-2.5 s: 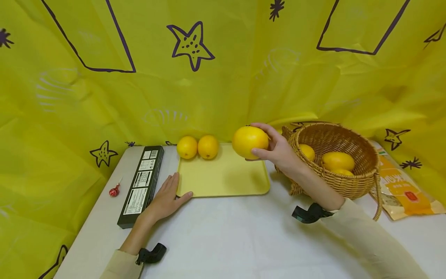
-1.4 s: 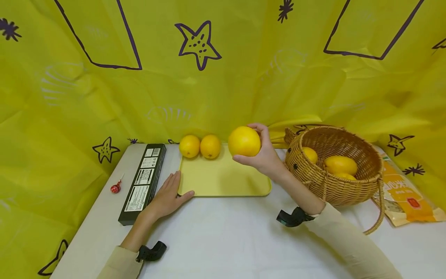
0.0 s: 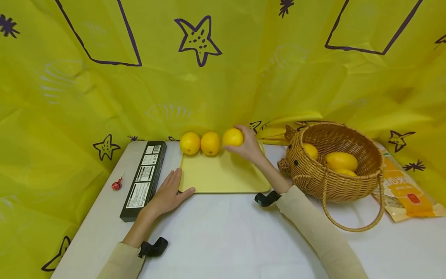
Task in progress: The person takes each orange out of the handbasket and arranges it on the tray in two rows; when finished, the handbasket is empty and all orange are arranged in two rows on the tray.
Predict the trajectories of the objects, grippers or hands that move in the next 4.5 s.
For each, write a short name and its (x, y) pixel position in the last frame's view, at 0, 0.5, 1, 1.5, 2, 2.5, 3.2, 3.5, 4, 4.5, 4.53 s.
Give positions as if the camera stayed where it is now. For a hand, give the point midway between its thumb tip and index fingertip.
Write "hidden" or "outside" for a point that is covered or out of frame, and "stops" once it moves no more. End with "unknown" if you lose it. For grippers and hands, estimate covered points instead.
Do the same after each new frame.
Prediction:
right hand: (234, 136) (232, 134) (232, 137) (231, 138) (233, 138) (252, 174) (295, 183) (297, 181) (315, 171) (324, 162) (324, 161)

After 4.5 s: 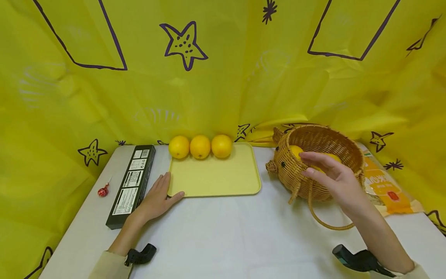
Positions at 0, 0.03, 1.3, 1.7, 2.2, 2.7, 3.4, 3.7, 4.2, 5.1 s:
right hand: (308, 164) (308, 163) (305, 139) (297, 140) (295, 145) (296, 146) (295, 147) (295, 148) (294, 149) (295, 153)

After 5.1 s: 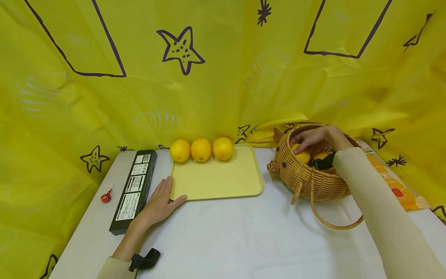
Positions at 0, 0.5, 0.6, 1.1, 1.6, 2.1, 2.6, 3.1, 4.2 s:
yellow-orange orange: (301, 154) (301, 154) (301, 152) (308, 147) (290, 152) (262, 205) (254, 202) (247, 197) (222, 188)
right hand: (296, 153) (295, 152) (295, 150) (310, 142) (308, 147) (280, 192) (262, 190) (260, 181) (227, 182)

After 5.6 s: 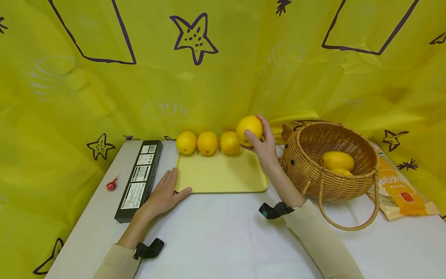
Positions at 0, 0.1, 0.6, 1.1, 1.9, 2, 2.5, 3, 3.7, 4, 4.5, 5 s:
yellow-orange orange: (249, 131) (250, 130) (255, 136) (254, 145) (252, 140) (252, 138) (251, 139) (250, 140) stops
right hand: (256, 122) (257, 121) (259, 126) (255, 134) (253, 131) (253, 130) (251, 130) (251, 131) (253, 132) (253, 124) (241, 112) (241, 117)

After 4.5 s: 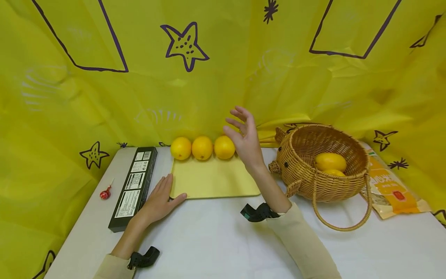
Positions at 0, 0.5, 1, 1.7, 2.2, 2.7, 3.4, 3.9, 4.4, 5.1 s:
right hand: (233, 117) (233, 121) (294, 118) (319, 121) (311, 134) (308, 147) (300, 162) (301, 169) (300, 168) (317, 141)

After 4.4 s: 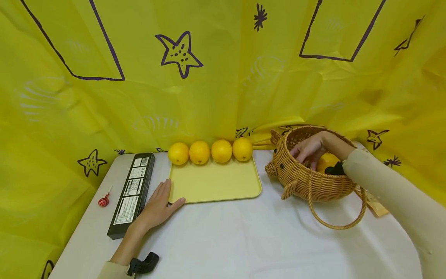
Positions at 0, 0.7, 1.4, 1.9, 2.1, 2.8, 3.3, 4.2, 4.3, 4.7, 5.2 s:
orange with a reddish patch: hidden (306, 150) (306, 115) (293, 129) (285, 141) (269, 172) (263, 184) (260, 195) (258, 195) (245, 195) (231, 196)
right hand: (295, 169) (310, 141) (319, 107) (310, 126) (300, 137) (282, 169) (274, 179) (272, 184) (272, 181) (256, 185) (239, 193)

